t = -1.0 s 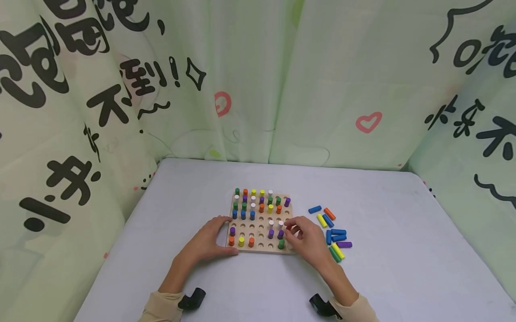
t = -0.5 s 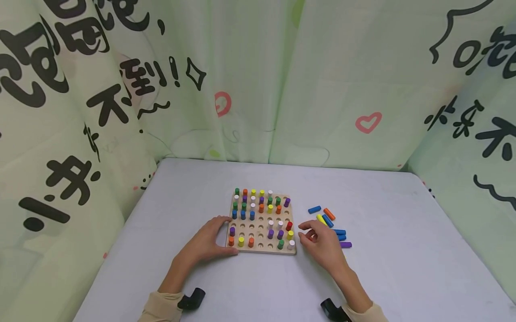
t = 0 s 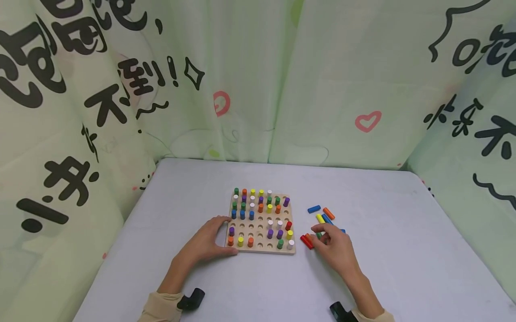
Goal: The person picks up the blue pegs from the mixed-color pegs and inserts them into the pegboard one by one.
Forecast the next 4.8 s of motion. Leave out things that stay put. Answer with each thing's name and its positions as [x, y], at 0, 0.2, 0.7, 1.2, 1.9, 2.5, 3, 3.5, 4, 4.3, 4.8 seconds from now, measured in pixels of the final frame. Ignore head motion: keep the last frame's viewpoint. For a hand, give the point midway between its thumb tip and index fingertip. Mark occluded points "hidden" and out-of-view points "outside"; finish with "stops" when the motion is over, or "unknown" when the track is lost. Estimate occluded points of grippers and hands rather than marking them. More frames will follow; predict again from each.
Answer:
blue peg: [338, 238] [338, 238] [338, 238] [338, 238] [336, 236] [338, 234] [338, 232] [334, 230] [326, 228] [319, 227] [310, 223]
right hand: [317, 232] [323, 233] [337, 234] [345, 234] [344, 234] [342, 235] [342, 233] [337, 229] [331, 228] [325, 226] [316, 222]

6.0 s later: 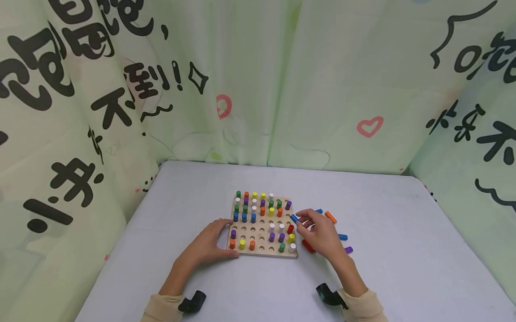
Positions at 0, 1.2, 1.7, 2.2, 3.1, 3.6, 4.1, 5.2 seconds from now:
blue peg: hidden [282, 218] [276, 216] [269, 218] [263, 221] stops

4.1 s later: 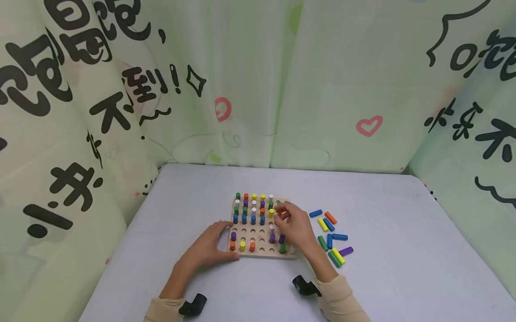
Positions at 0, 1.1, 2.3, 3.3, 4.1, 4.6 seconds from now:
right hand: [281, 212] [311, 208] [321, 212] [318, 213] [316, 213] [312, 213]

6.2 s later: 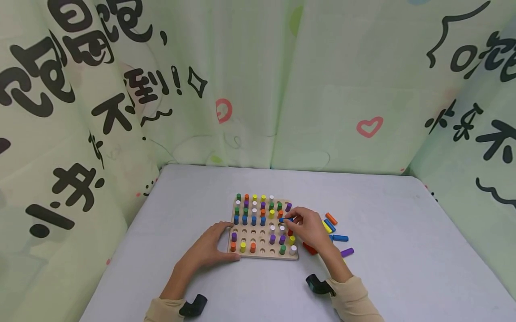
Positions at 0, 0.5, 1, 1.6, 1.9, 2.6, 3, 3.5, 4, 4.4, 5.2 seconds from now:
blue peg: [283, 220] [278, 222] [273, 222] stops
right hand: [291, 219] [286, 219] [281, 218] [278, 218] [278, 217] [287, 218] [297, 220] [312, 220] [328, 222] [334, 224] [336, 225]

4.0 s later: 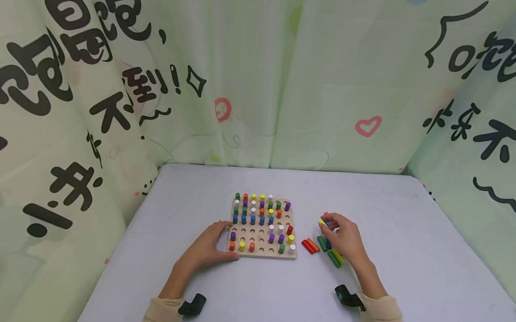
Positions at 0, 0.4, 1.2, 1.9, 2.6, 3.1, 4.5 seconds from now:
blue peg: [329, 224] [329, 224] [327, 223] [327, 222] [322, 219] [309, 221] [280, 222]
right hand: [327, 221] [333, 223] [335, 224] [334, 222] [328, 219] [316, 222] [289, 217]

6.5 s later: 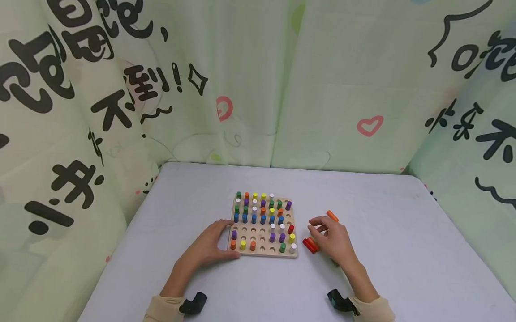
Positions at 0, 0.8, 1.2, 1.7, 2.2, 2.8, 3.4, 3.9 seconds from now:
blue peg: [339, 236] [339, 236] [339, 236] [341, 237] [339, 235] [332, 232] [318, 228] [308, 226]
right hand: [314, 224] [342, 229] [346, 232] [343, 235] [342, 234] [336, 230] [323, 227] [313, 224]

